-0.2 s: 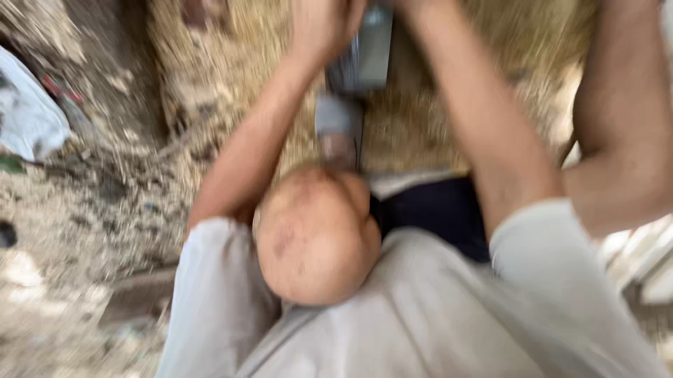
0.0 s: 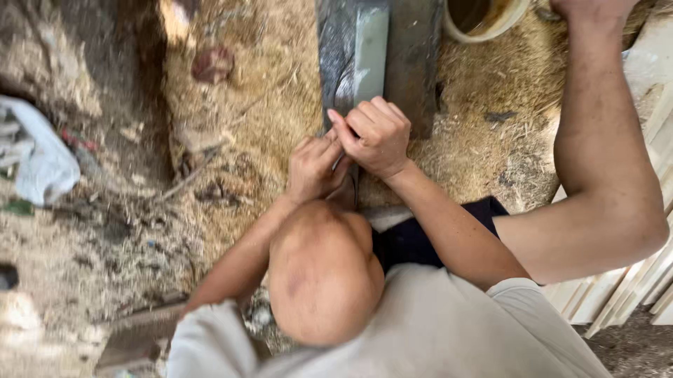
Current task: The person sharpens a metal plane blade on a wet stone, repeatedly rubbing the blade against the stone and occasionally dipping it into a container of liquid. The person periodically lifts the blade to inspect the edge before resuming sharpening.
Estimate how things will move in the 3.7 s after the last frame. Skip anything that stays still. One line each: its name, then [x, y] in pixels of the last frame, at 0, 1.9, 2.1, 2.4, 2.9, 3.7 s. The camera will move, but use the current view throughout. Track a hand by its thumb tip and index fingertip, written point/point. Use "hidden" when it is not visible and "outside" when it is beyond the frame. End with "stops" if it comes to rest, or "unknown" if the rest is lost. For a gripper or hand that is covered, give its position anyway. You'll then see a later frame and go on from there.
left hand: [354, 124]/[350, 100] [339, 84]/[338, 72] [333, 122]/[333, 100] [329, 94]/[331, 71] [333, 78]/[342, 49] [350, 56]/[353, 36]
right hand: [332, 89]/[358, 109] [318, 40]/[332, 53] [317, 81]/[339, 104] unknown

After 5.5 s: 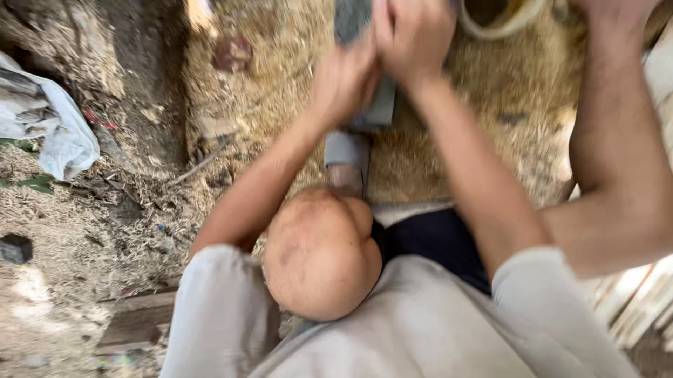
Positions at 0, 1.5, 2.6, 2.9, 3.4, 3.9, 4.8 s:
dark metal plane blade: hidden [537, 17] outside outside outside outside [523, 116]
left hand: [378, 76]/[379, 58] outside [541, 27]/outside [548, 12]/outside outside [489, 9]/outside [513, 91]/[544, 37]

